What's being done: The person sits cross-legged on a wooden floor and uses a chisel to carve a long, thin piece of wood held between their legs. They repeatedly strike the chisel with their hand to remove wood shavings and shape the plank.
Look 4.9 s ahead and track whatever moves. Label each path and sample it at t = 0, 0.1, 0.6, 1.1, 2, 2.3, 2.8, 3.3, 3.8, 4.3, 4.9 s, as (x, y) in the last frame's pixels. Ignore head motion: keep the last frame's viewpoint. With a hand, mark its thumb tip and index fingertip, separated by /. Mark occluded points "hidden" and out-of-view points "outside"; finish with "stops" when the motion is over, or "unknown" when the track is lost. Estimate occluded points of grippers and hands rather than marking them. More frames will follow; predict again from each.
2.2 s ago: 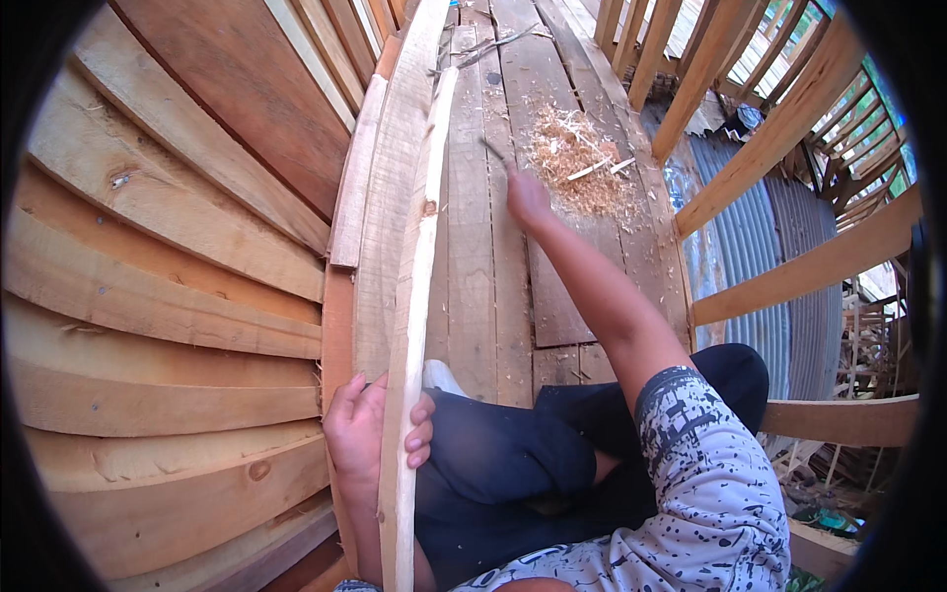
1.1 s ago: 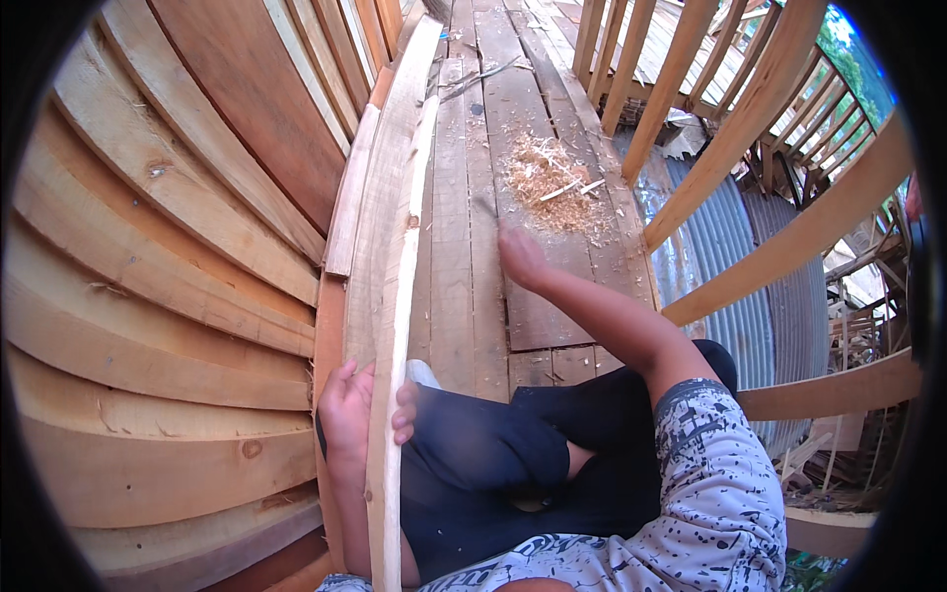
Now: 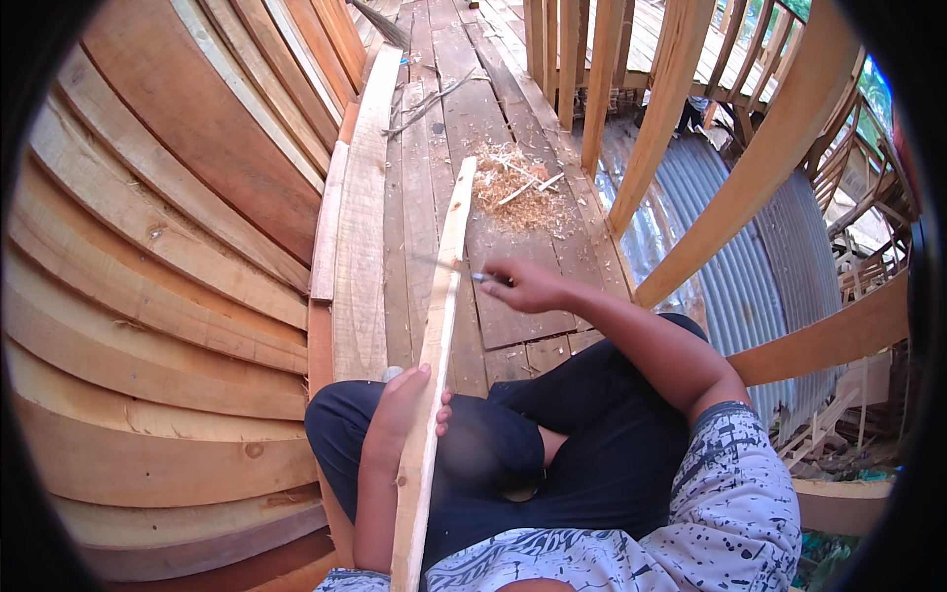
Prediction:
knife with narrow metal blade: (465, 272) (446, 297) (438, 309) (424, 322) (437, 314) (441, 314) (447, 306) (443, 319) (453, 280) (425, 343) (442, 315)
left hand: (427, 366)/(438, 374) (423, 364)/(436, 373) (418, 357)/(436, 369) (408, 353)/(429, 366) (415, 357)/(434, 370) stops
right hand: (485, 284)/(490, 285) (474, 307)/(480, 307) (461, 320)/(478, 325) (446, 333)/(464, 340) (456, 319)/(477, 322) (462, 311)/(485, 312) (470, 306)/(488, 305) (460, 316)/(482, 313) (470, 291)/(493, 294) (460, 314)/(481, 313) (465, 300)/(485, 301)

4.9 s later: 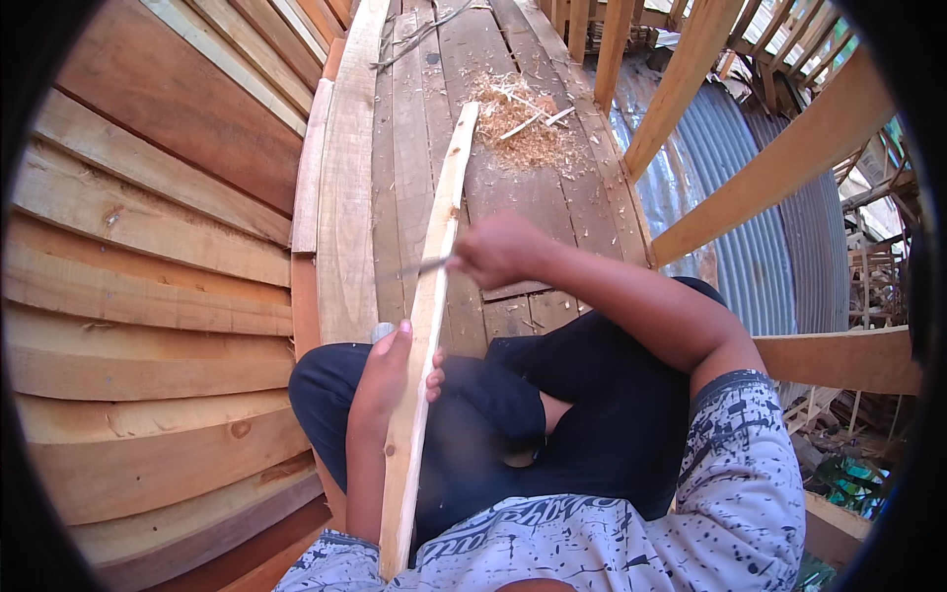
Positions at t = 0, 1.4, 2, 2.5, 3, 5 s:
knife with narrow metal blade: (436, 265) (461, 194) (442, 197) (441, 245) (433, 228) (444, 265)
right hand: (462, 248)/(485, 248) (484, 200)/(496, 200) (465, 206)/(485, 219) (461, 241)/(487, 249) stops

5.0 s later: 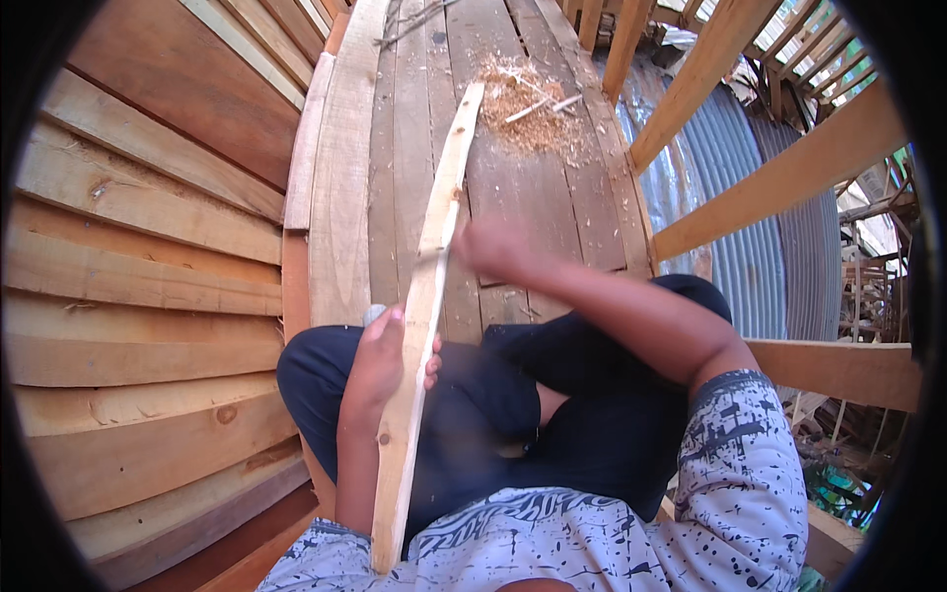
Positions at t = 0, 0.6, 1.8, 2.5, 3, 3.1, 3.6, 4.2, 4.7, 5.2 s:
long thin pale wooden plank: (426, 286) (422, 290) (415, 280) (426, 288) (419, 298) (431, 296) (423, 293) (413, 276) (402, 268) (396, 259)
knife with narrow metal blade: (438, 252) (409, 284) (435, 219) (450, 204) (462, 179) (461, 181) (464, 183) (460, 183) (464, 180) (465, 176)
left hand: (402, 309)/(424, 318) (402, 308)/(424, 316) (384, 311)/(413, 318) (402, 307)/(423, 314) (399, 322)/(419, 330) (408, 320)/(425, 329) (403, 316)/(422, 325) (388, 295)/(414, 300) (376, 292)/(400, 298) (371, 287)/(398, 293)
right hand: (461, 224)/(478, 240) (456, 229)/(476, 242) (466, 198)/(489, 220) (476, 188)/(495, 211) (499, 171)/(516, 195) (500, 171)/(517, 196) (502, 166)/(523, 199) (502, 172)/(516, 197) (502, 165)/(518, 194) (504, 160)/(521, 190)

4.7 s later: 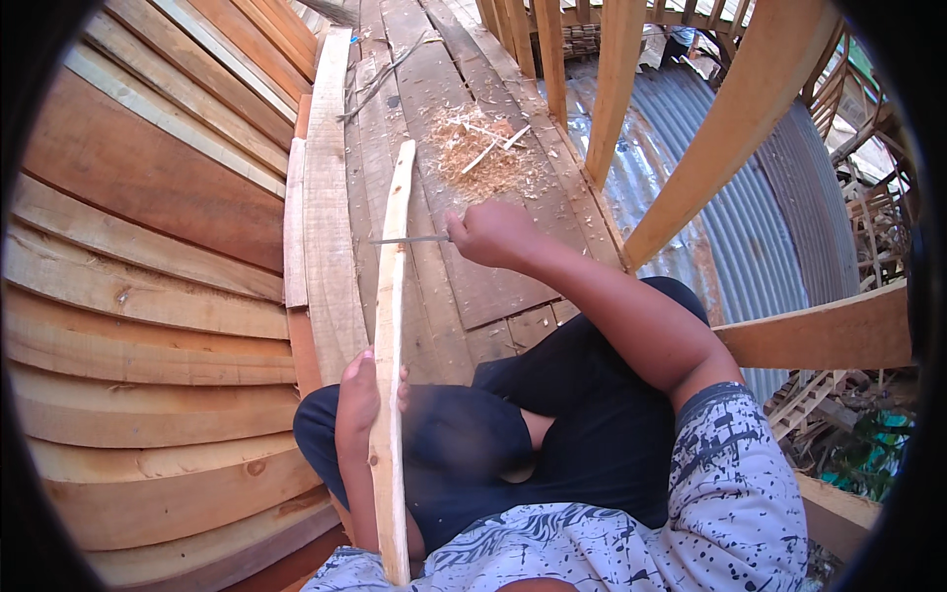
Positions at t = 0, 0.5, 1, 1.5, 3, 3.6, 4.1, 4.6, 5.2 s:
long thin pale wooden plank: (388, 326) (380, 319) (395, 316) (398, 313) (387, 337) (394, 328) (394, 327) (406, 347) (402, 363)
knife with narrow metal blade: (423, 238) (423, 234) (422, 231) (424, 230) (434, 221) stops
left hand: (368, 350)/(391, 352) (362, 346)/(387, 348) (373, 336)/(397, 341) (374, 334)/(399, 338) (367, 356)/(392, 360) (374, 346)/(398, 350) (375, 348)/(400, 353) (389, 367)/(410, 371) (382, 383)/(407, 385)
right hand: (452, 217)/(477, 238) (452, 212)/(479, 234) (453, 213)/(476, 232) (454, 210)/(477, 231) (467, 202)/(489, 221) (469, 201)/(494, 223) (467, 201)/(494, 222) (466, 203)/(495, 227) (473, 206)/(495, 225)

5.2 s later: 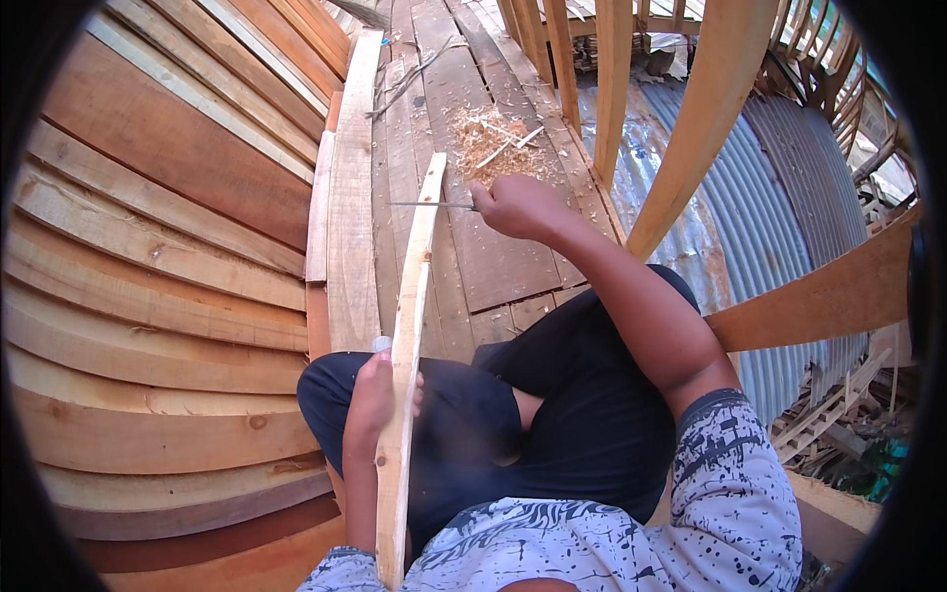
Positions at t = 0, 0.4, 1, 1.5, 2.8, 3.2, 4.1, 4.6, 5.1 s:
long thin pale wooden plank: (407, 334) (426, 332) (427, 352) (372, 333) (366, 294) stops
knife with narrow metal blade: (445, 204) (441, 210) (447, 207) (509, 181) (492, 215) (500, 205) (524, 213) (507, 201) (495, 180)
left hand: (386, 350)/(410, 356) (404, 351)/(426, 360) (404, 368)/(429, 370) (357, 353)/(380, 353) (347, 325)/(372, 324) stops
right hand: (478, 190)/(500, 210) (473, 195)/(497, 216) (475, 188)/(508, 214) (523, 195)/(526, 197) (512, 228)/(503, 221) (522, 212)/(515, 204) (549, 212)/(532, 205) (535, 207)/(520, 197) (525, 205)/(503, 183)

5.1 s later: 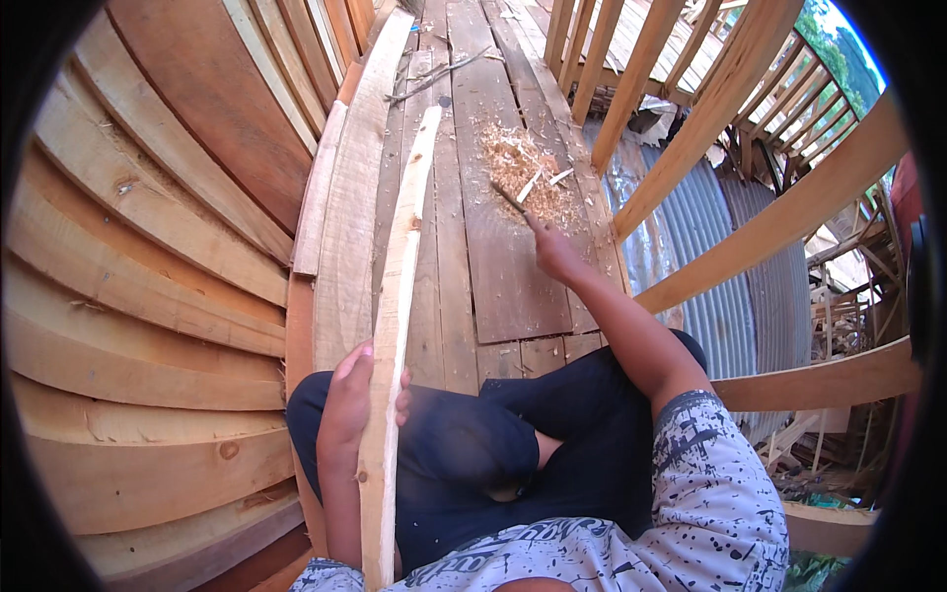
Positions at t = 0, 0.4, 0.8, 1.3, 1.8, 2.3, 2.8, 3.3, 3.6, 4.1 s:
long thin pale wooden plank: (392, 315) (390, 316) (389, 317) (395, 312) (387, 313) (390, 314) (396, 314) (384, 316) (388, 313) (361, 308)
knife with narrow metal blade: (519, 209) (522, 214) (507, 217) (516, 204) (482, 203) (504, 185) (524, 184) (461, 231) (482, 198) (471, 227)
left hand: (371, 345)/(395, 349) (367, 347)/(394, 354) (368, 348)/(395, 356) (368, 347)/(395, 353) (365, 349)/(392, 353) (366, 350)/(396, 353) (368, 350)/(398, 352) (363, 353)/(392, 353) (364, 351)/(394, 353) (342, 349)/(370, 350)
right hand: (542, 241)/(526, 214) (540, 244)/(524, 214) (527, 246)/(515, 217) (522, 235)/(515, 205) (501, 229)/(491, 203) (517, 219)/(513, 189) (524, 201)/(525, 197) (496, 245)/(463, 223) (507, 234)/(487, 199) (513, 249)/(486, 225)

